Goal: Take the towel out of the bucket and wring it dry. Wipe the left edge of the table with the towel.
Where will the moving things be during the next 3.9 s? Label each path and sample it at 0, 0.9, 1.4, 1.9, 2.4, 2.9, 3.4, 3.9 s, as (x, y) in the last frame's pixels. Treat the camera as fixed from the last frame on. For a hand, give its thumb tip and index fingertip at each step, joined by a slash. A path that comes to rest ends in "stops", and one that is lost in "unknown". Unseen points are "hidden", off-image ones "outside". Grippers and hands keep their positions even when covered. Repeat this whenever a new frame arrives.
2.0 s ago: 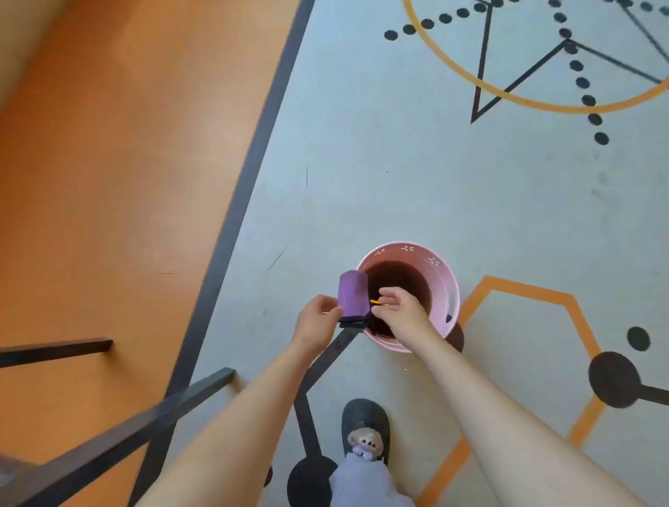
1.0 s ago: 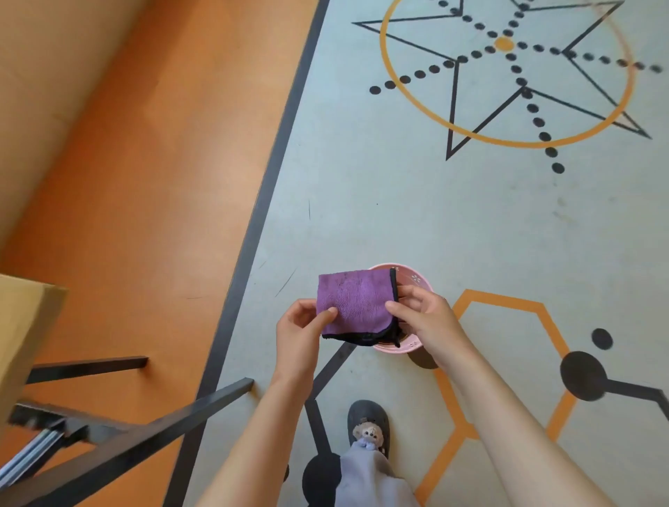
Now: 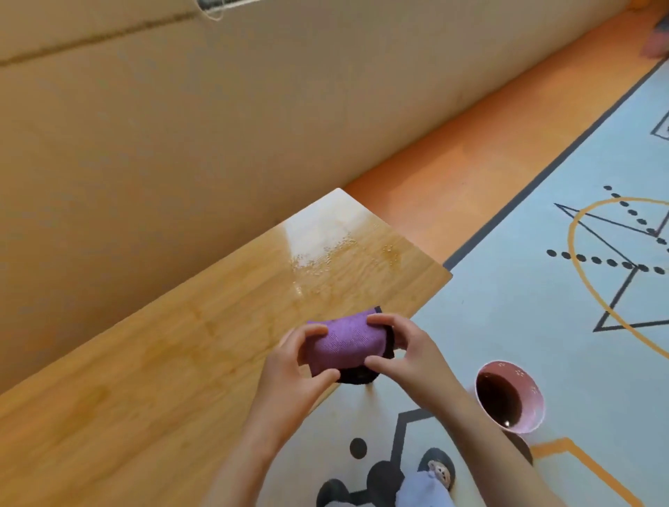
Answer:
purple towel with black trim: (348, 345) (282, 357) (225, 343) outside outside outside outside outside
left hand: (338, 374)/(335, 334) (273, 360)/(265, 372) (255, 337)/(225, 329) outside outside outside outside outside
right hand: (367, 363)/(364, 323) (286, 351)/(309, 347) (265, 361)/(232, 344) (117, 437)/(102, 415) outside outside outside outside

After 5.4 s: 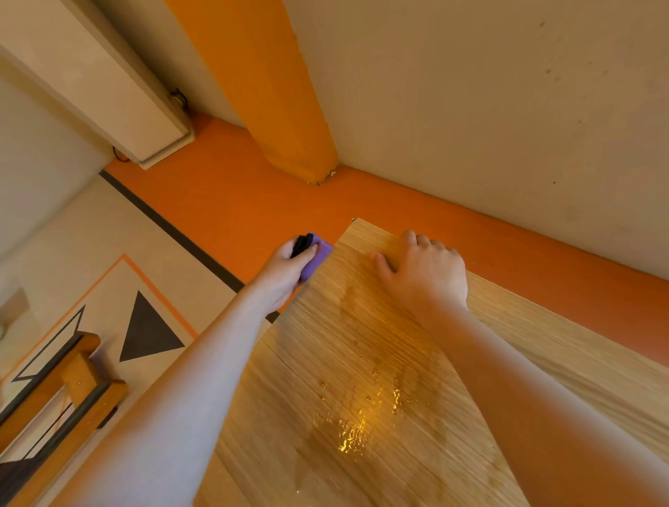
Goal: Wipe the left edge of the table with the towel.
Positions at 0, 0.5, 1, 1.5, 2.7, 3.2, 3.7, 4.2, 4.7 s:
purple towel with black trim: (311, 255) (285, 287) (253, 329) (214, 377) outside outside outside outside outside
left hand: (316, 246)/(323, 243) (290, 279)/(296, 272) (257, 323)/(264, 311) (222, 369)/(229, 362) outside outside outside outside outside
right hand: (376, 249)/(411, 234) (377, 250)/(412, 235) (377, 251)/(414, 233) (376, 252)/(415, 234) (377, 255)/(415, 229) (386, 259)/(413, 227) outside outside outside

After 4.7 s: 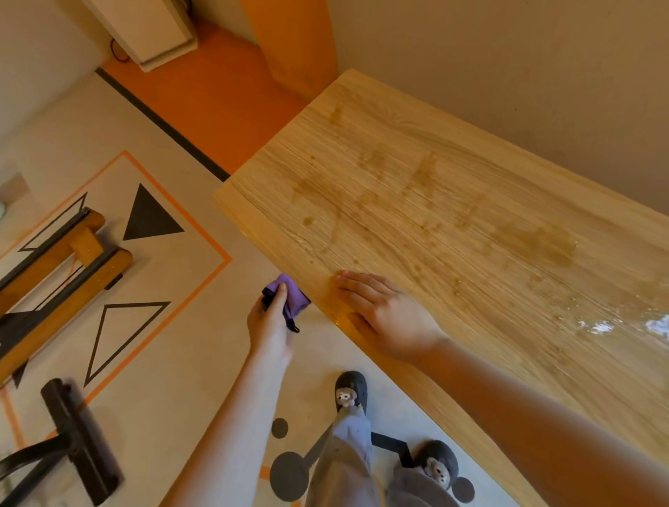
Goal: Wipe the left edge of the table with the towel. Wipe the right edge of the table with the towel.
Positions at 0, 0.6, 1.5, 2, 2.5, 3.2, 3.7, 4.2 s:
purple towel with black trim: (285, 298) (336, 350) (396, 409) (397, 412) (398, 414) (472, 485) outside outside
left hand: (285, 287)/(288, 289) (335, 339)/(338, 334) (393, 395)/(393, 397) (394, 402)/(391, 403) (399, 372)/(428, 365) (400, 375)/(428, 363) (406, 383)/(428, 363) (434, 393)/(446, 371)
right hand: (352, 311)/(339, 289) (351, 311)/(340, 291) (401, 324)/(390, 308) (382, 415)/(380, 404) (390, 419)/(398, 403) (473, 479)/(473, 469) outside outside

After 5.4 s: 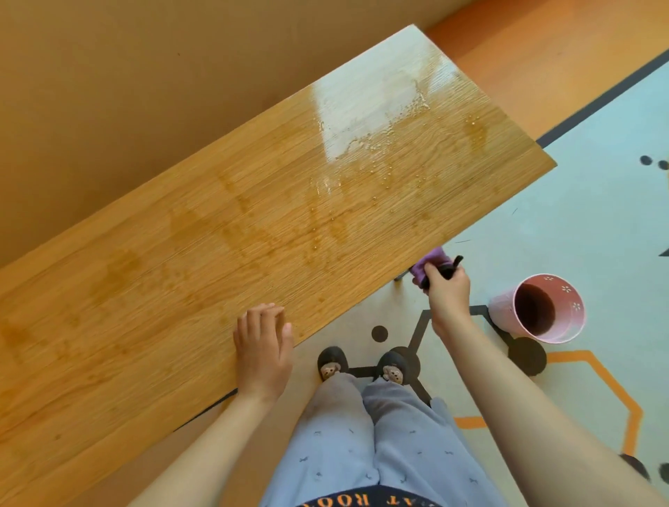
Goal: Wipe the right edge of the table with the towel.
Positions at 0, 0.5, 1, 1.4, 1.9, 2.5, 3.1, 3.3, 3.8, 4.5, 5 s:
purple towel with black trim: (434, 267) (490, 228) (492, 226) (518, 207) (576, 158) (521, 105) (495, 85) (512, 99) (474, 64) (444, 40) (427, 26)
left hand: (286, 324)/(281, 313) (399, 259)/(388, 241) (399, 255)/(387, 237) (401, 255)/(388, 237) (442, 222)/(424, 208) (472, 200)/(453, 190) (470, 203)/(452, 189) (469, 204)/(451, 191) (468, 205)/(450, 192) (357, 67)/(339, 58) (356, 67)/(339, 62)
right hand: (427, 268)/(427, 264) (482, 227)/(483, 222) (485, 226)/(486, 219) (515, 205)/(513, 203) (576, 150)/(570, 154) (514, 106)/(510, 104) (486, 84)/(480, 84) (502, 100)/(498, 99) (467, 62)/(461, 61) (439, 35)/(431, 36) (419, 25)/(414, 24)

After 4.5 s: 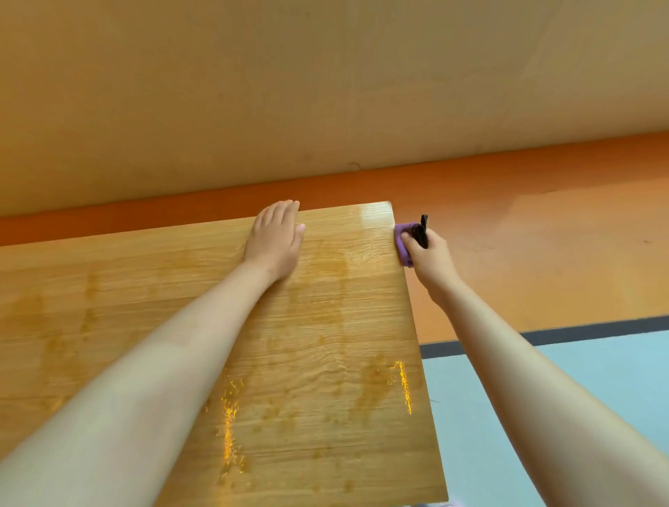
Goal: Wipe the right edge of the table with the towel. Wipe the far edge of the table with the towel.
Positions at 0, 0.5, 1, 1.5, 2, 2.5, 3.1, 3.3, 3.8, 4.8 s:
purple towel with black trim: (410, 243) (405, 213) (371, 183) (359, 174) (340, 195) (345, 194) (302, 199) (257, 202) (234, 206) (185, 210)
left hand: (300, 224)/(294, 201) (301, 223)/(295, 204) (351, 195)/(336, 149) (360, 179)/(370, 169) (344, 202)/(346, 199) (351, 202)/(354, 205) (305, 204)/(304, 207) (260, 209)/(258, 212) (239, 214)/(240, 215) (186, 218)/(188, 221)
right hand: (407, 234)/(396, 232) (398, 207)/(390, 204) (371, 185)/(367, 171) (400, 198)/(390, 214) (400, 200)/(385, 229) (397, 201)/(387, 233) (397, 201)/(388, 233) (398, 201)/(387, 233) (395, 203)/(391, 231) (215, 216)/(234, 229)

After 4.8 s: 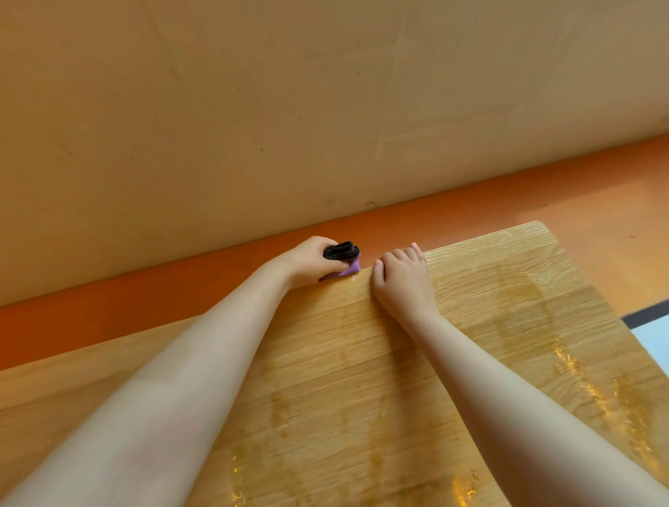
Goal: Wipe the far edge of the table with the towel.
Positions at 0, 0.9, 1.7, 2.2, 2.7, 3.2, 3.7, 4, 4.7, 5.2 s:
purple towel with black trim: (341, 259) (290, 275) (183, 303) (162, 309) (124, 319) (51, 341) (62, 340) outside outside outside
left hand: (346, 267)/(341, 271) (297, 284)/(298, 283) (187, 313)/(193, 312) (167, 319)/(167, 323) (125, 331)/(135, 329) (53, 352)/(68, 343) (67, 350)/(76, 344) outside outside outside
right hand: (382, 260)/(384, 272) (379, 264)/(384, 276) (381, 263)/(386, 273) (202, 306)/(214, 302) (181, 317)/(206, 318) (180, 318)/(206, 320) (180, 320)/(204, 323) (178, 320)/(200, 317) outside/(6, 372) outside/(5, 373)

